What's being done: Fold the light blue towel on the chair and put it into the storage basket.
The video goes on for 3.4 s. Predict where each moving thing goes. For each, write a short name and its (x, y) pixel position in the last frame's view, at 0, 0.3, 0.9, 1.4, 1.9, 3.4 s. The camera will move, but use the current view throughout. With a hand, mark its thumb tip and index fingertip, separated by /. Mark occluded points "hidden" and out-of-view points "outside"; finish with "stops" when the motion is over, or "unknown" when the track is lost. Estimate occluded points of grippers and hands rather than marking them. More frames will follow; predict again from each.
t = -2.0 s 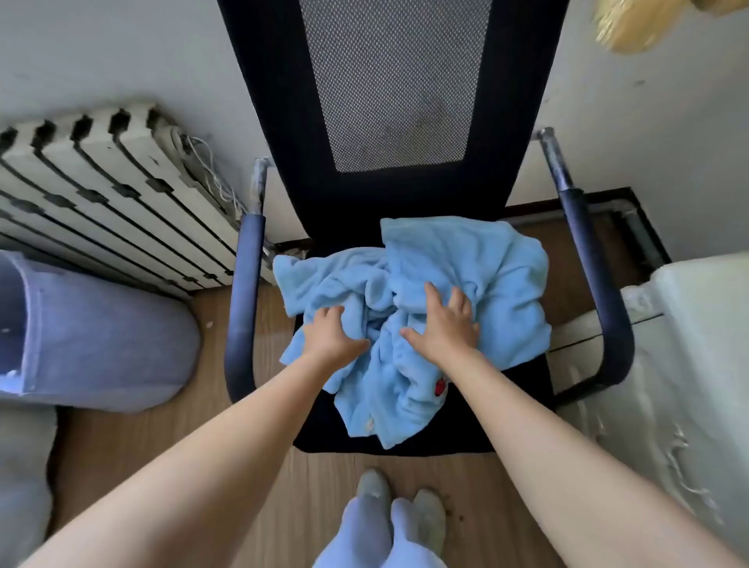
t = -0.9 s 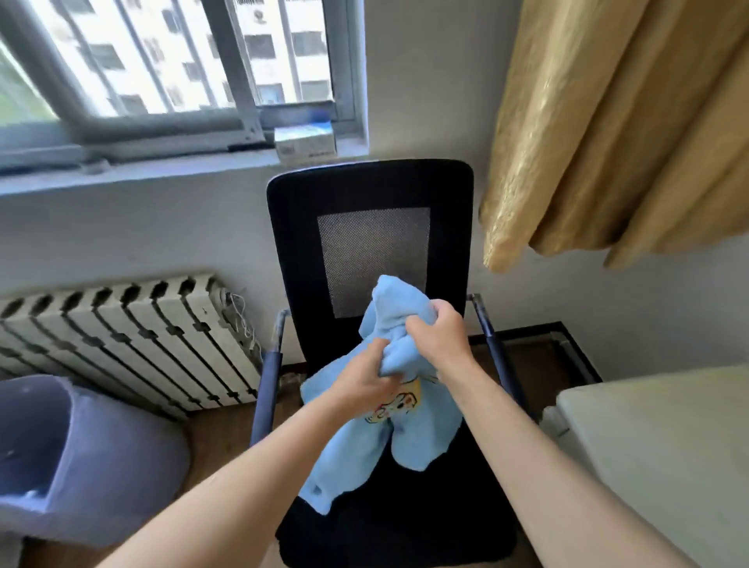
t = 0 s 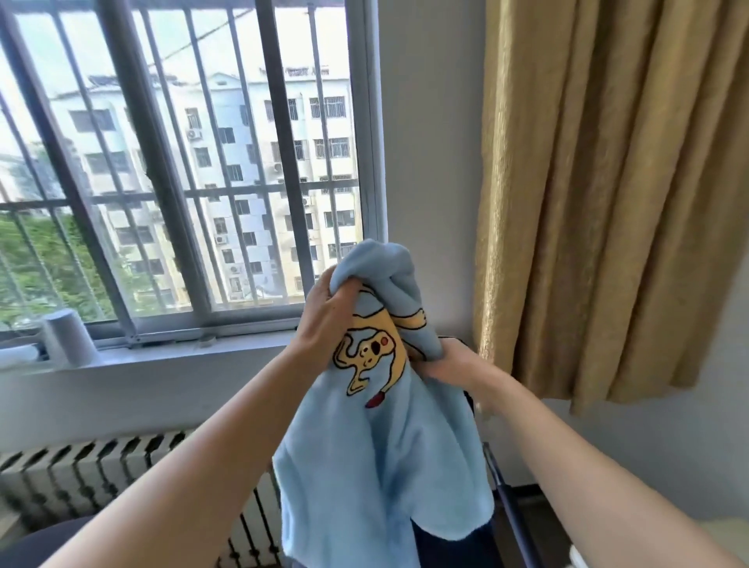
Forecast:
light blue towel with cartoon dog: (380, 410) (367, 412) (443, 388) (437, 383) (409, 399) (332, 346)
left hand: (355, 272)/(364, 265) (347, 312)/(326, 285) (405, 313)/(399, 312) (388, 220)/(393, 225) (421, 299)/(401, 291) (330, 322)/(317, 324)
right hand: (407, 366)/(403, 358) (414, 300)/(416, 283) (436, 245)/(432, 235) (455, 237)/(416, 289) (438, 256)/(445, 250) (305, 160)/(314, 170)

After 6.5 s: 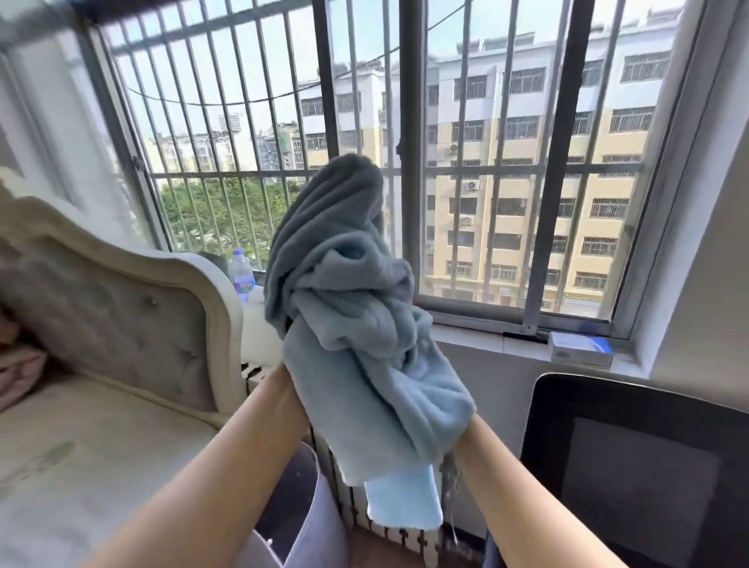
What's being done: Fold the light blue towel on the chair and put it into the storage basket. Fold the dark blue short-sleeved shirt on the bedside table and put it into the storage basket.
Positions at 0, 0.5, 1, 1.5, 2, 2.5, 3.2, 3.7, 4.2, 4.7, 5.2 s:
light blue towel with cartoon dog: hidden hidden (299, 363) (302, 395) (254, 354) (203, 365) (247, 409) (264, 472) (271, 507) (261, 509) (261, 509)

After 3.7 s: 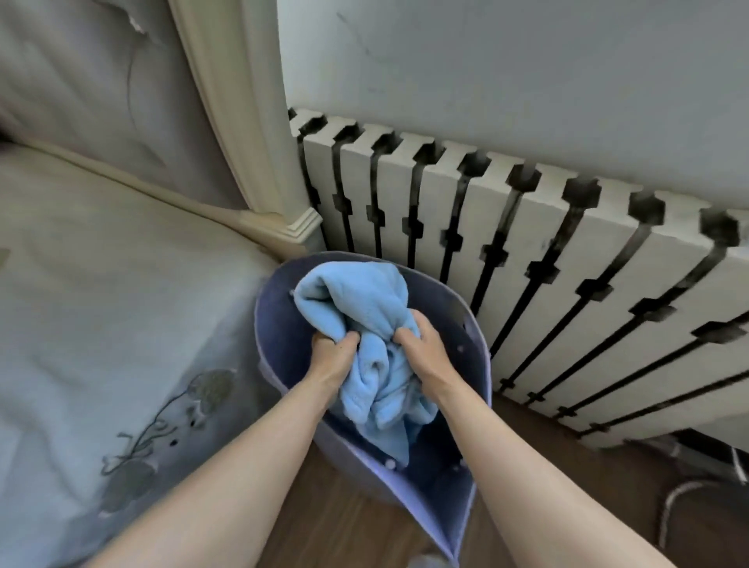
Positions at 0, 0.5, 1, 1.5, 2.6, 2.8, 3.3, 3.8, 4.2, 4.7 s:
light blue towel with cartoon dog: (372, 345) (380, 391) (380, 425) (380, 425) (380, 425) (380, 425) hidden hidden hidden hidden
left hand: (355, 334)/(361, 329) (372, 354)/(364, 349) (364, 279)/(372, 280) unknown
right hand: (394, 332)/(386, 318) (389, 356)/(390, 340) (384, 286)/(375, 275) unknown

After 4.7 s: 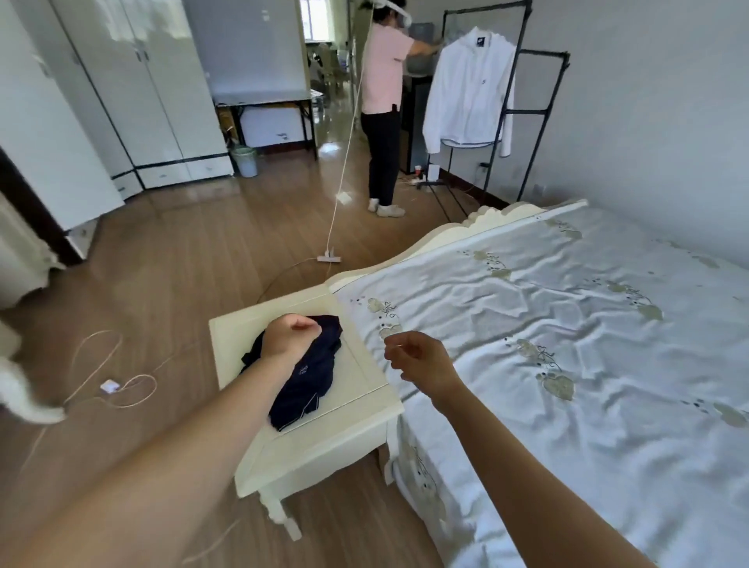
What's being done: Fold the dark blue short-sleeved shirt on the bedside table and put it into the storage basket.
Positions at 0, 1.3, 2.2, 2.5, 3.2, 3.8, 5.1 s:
dark blue short-sleeved shirt: (298, 369) (285, 359) (284, 270) (276, 203) (300, 166) (293, 153) (275, 156)
left hand: (317, 328)/(321, 324) (264, 336)/(259, 336) (277, 257)/(269, 239) (248, 153)/(260, 157) (250, 65)/(279, 92) (286, 43)/(284, 44) (259, 34)/(257, 45)
right hand: (389, 349)/(385, 344) (281, 351)/(317, 348) (279, 207)/(285, 219) (291, 142)/(311, 147) (291, 60)/(277, 34) (294, 77)/(320, 66) (293, 174)/(311, 139)

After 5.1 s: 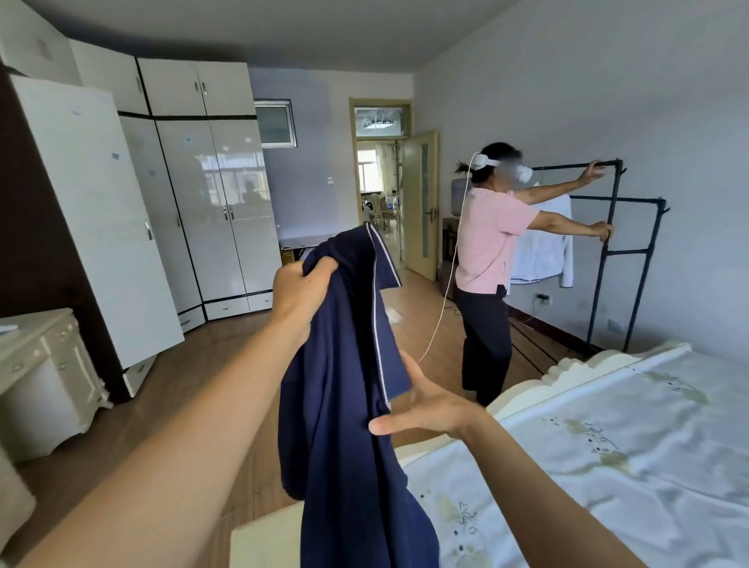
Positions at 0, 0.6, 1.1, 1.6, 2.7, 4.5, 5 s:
dark blue short-sleeved shirt: (345, 404) (333, 417) (310, 437) (299, 437) (376, 425) outside hidden
left hand: (338, 259)/(335, 273) (270, 268)/(267, 284) (341, 335)/(324, 311) (315, 330)/(334, 318) (357, 301)/(375, 303) outside unknown
right hand: (368, 426)/(386, 351) (363, 301)/(357, 321) (317, 280)/(314, 285) (344, 324)/(339, 311) (360, 339)/(399, 297) unknown

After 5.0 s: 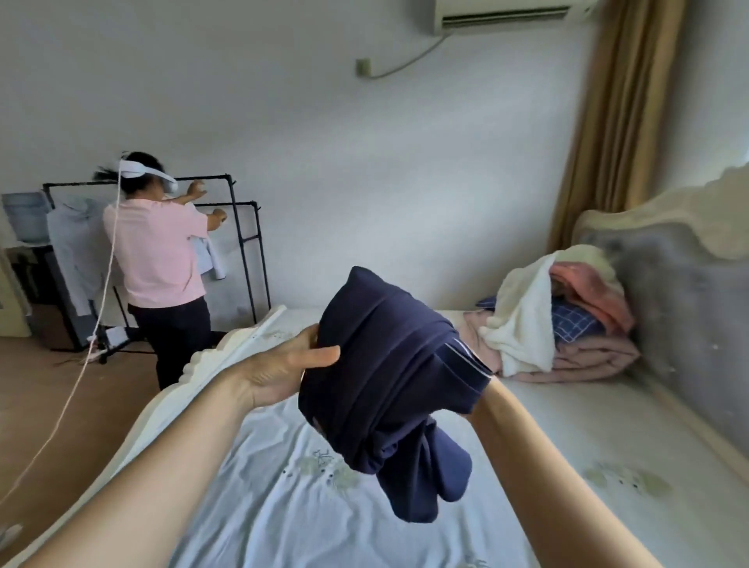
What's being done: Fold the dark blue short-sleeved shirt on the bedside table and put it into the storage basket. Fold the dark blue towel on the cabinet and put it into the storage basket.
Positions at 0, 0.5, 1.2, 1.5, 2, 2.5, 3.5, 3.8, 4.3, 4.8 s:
dark blue short-sleeved shirt: (392, 381) (573, 407) outside outside hidden hidden outside outside outside outside
left hand: (352, 368)/(360, 325) (554, 381)/(548, 361) outside outside unknown

